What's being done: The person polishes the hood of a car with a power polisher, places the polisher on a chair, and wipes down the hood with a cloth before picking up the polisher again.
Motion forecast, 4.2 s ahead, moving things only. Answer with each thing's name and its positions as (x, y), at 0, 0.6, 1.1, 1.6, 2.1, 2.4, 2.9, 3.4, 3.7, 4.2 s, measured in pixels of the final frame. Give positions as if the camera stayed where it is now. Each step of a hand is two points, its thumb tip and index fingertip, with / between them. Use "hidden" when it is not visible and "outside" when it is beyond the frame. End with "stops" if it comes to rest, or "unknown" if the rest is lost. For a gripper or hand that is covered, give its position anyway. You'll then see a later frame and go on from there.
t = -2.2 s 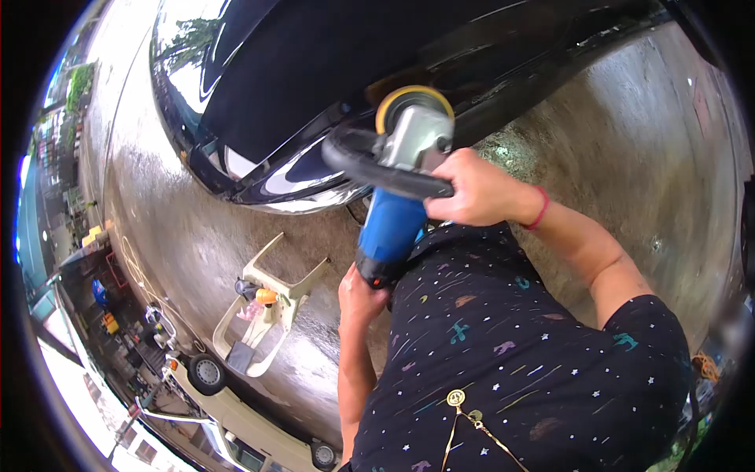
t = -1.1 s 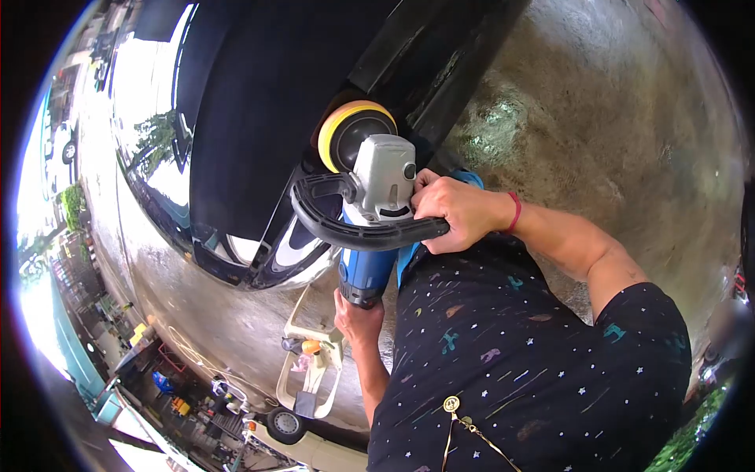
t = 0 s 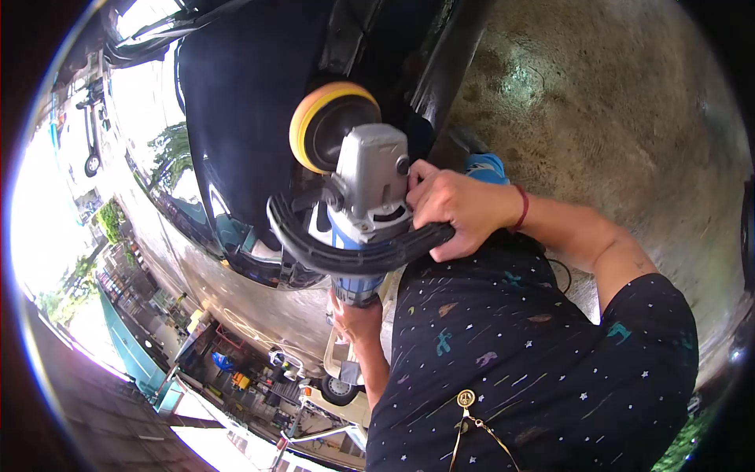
blue power polisher with orange pad: (366, 212) (369, 218) (368, 223) (369, 220) (372, 215) (363, 260) (373, 185) (366, 266) (375, 252) (349, 295)
left hand: (371, 294)/(337, 279) (372, 296)/(341, 281) (375, 297)/(343, 284) (375, 298)/(345, 285) (380, 293)/(348, 282) (386, 315)/(357, 307) (381, 280)/(345, 267) (395, 318)/(365, 313) (410, 315)/(386, 305) (412, 329)/(404, 325)
right hand: (435, 251)/(440, 235) (440, 254)/(447, 231) (434, 258)/(442, 238) (437, 254)/(442, 237) (439, 252)/(444, 238) (415, 287)/(418, 274) (450, 225)/(458, 209) (410, 299)/(408, 283) (397, 298)/(402, 279) (338, 338)/(344, 315)

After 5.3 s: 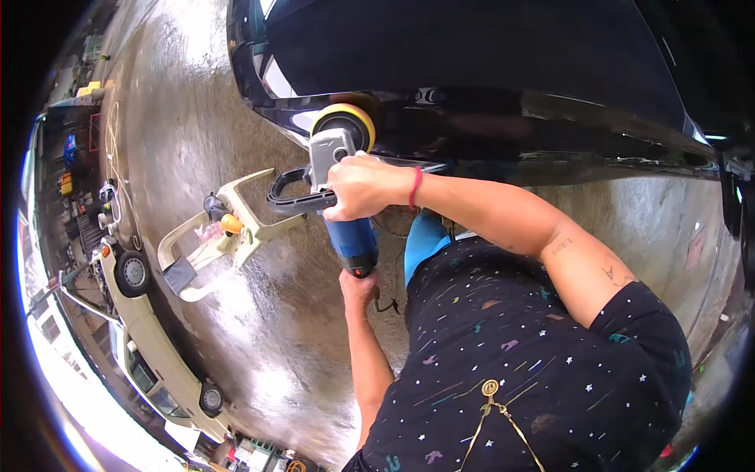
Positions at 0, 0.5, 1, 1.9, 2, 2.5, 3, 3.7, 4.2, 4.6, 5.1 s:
blue power polisher with orange pad: (342, 192) (300, 272) (313, 339) (202, 247) (214, 226) (288, 170) (309, 138) (359, 142) (381, 142) (312, 142) (303, 140)
left hand: (372, 267)/(366, 264) (308, 315)/(308, 305) (320, 369)/(323, 360) (203, 293)/(189, 275) (205, 276)/(193, 246) (235, 216)/(232, 186) (247, 172)/(246, 159) (274, 181)/(270, 163) (293, 176)/(293, 155) (250, 184)/(243, 162) (237, 177)/(233, 150)
right hand: (331, 211)/(348, 193) (329, 306)/(333, 290) (347, 349)/(342, 339) (192, 278)/(201, 269) (199, 269)/(210, 259) (292, 241)/(305, 234) (319, 210)/(336, 208) (393, 223)/(411, 220) (408, 224)/(428, 221) (324, 215)/(343, 211) (311, 211)/(329, 207)

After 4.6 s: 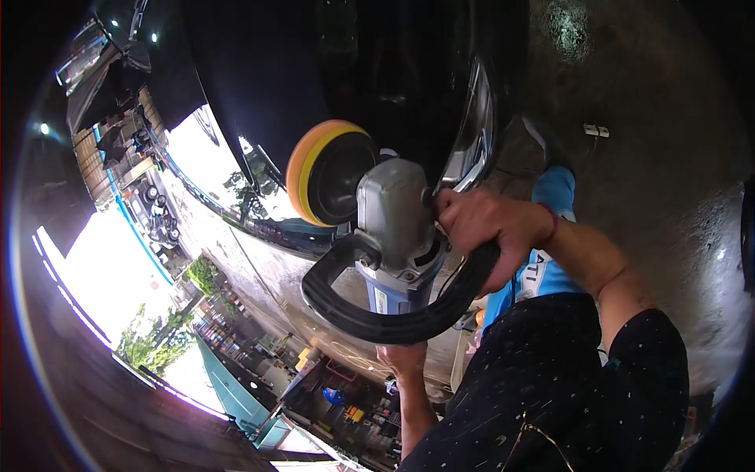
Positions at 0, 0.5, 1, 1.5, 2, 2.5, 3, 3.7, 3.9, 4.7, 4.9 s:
blue power polisher with orange pad: (395, 242) (390, 249) (386, 287) (394, 204) (401, 92) (411, 1) (397, 176) (379, 285) (380, 288) (397, 2) outside
left hand: (422, 319)/(394, 315) (410, 324)/(378, 317) (403, 335)/(392, 330) (414, 308)/(370, 299) (419, 278)/(372, 269) (435, 239)/(379, 229) (417, 301)/(378, 294) (396, 329)/(374, 321) (398, 330)/(380, 325) (425, 236)/(367, 228) (426, 215)/(364, 209)
right hand: (476, 292)/(487, 259) (461, 305)/(472, 275) (435, 333)/(443, 312) (488, 266)/(497, 231) (561, 114)/(548, 69) outside (503, 229)/(512, 181) (415, 341)/(425, 325) (419, 339)/(427, 325) outside outside

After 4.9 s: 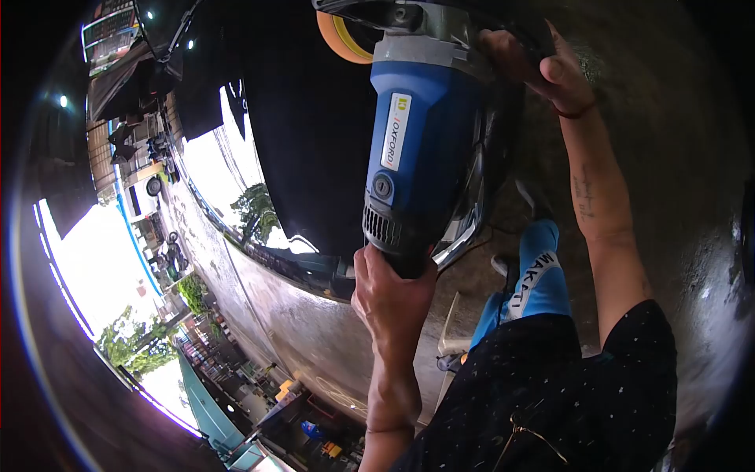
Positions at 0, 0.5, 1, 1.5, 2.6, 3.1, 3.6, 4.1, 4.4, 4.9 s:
blue power polisher with orange pad: (425, 83) (399, 235) (366, 320) (371, 319) (413, 133) (374, 287) (357, 333) (369, 393) (363, 436) (438, 459)
left hand: (427, 253)/(384, 246) (407, 324)/(378, 318) (387, 354)/(363, 346) (383, 354)/(361, 344) (413, 283)/(379, 274) (387, 341)/(363, 334) (376, 353)/(356, 346) (435, 397)/(424, 394) (453, 426)/(449, 418) (462, 447)/(472, 428)
right hand: (558, 76)/(490, 29) (466, 269)/(474, 241) (407, 355)/(413, 343) (407, 359)/(411, 348) (506, 139)/(492, 106) (429, 320)/(431, 301) (391, 369)/(393, 358) (396, 411)/(400, 397) (415, 424)/(413, 407) (441, 463)/(440, 448)

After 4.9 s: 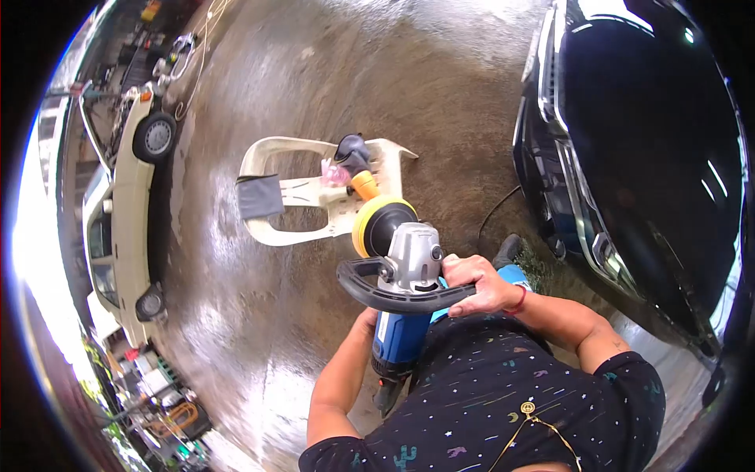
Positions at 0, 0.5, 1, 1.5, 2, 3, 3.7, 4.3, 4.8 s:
blue power polisher with orange pad: (407, 283) (329, 268) (339, 250) (342, 225) (347, 206) stops
grey microfiber cloth: (260, 197) (260, 197) (260, 197) (260, 197) (260, 197) (238, 209) (598, 310) (676, 315) (669, 315)
left hand: (392, 292)/(425, 293) (303, 290)/(355, 278) (331, 254)/(340, 249) (347, 227)/(334, 228) (350, 214)/(335, 211) (213, 200)/(217, 208) (536, 328)/(561, 314) (581, 256)/(590, 239) (593, 267)/(596, 253)
right hand: (447, 315)/(463, 295) (340, 259)/(358, 244) (352, 228)/(345, 220) (365, 208)/(371, 199) (441, 223)/(446, 220) (465, 248)/(469, 242) (620, 333)/(621, 317) (704, 296)/(705, 312) (685, 299)/(694, 312)

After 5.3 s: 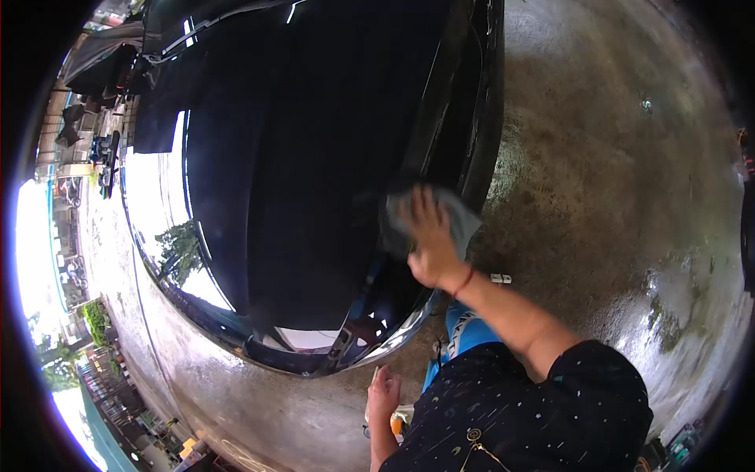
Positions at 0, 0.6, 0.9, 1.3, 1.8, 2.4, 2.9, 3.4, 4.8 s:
grey microfiber cloth: (432, 222) (421, 166) (376, 298) (364, 293) (380, 239) (325, 66) (251, 183) (178, 162) (316, 13)
left hand: (398, 377)/(388, 366) (390, 402)/(380, 392) (409, 441)/(400, 435) (422, 457)/(414, 453) (396, 408)/(389, 403) (394, 384)/(388, 380) (387, 383)/(381, 380) (386, 381)/(388, 380) (411, 399)/(411, 397)
right hand: (407, 239)/(403, 199) (371, 197)/(375, 160) (308, 344)/(317, 311) (331, 342)/(303, 337) (349, 287)/(297, 280) (281, 117)/(269, 104) (238, 237)/(216, 239) (177, 209)/(169, 212) (241, 58)/(250, 29)

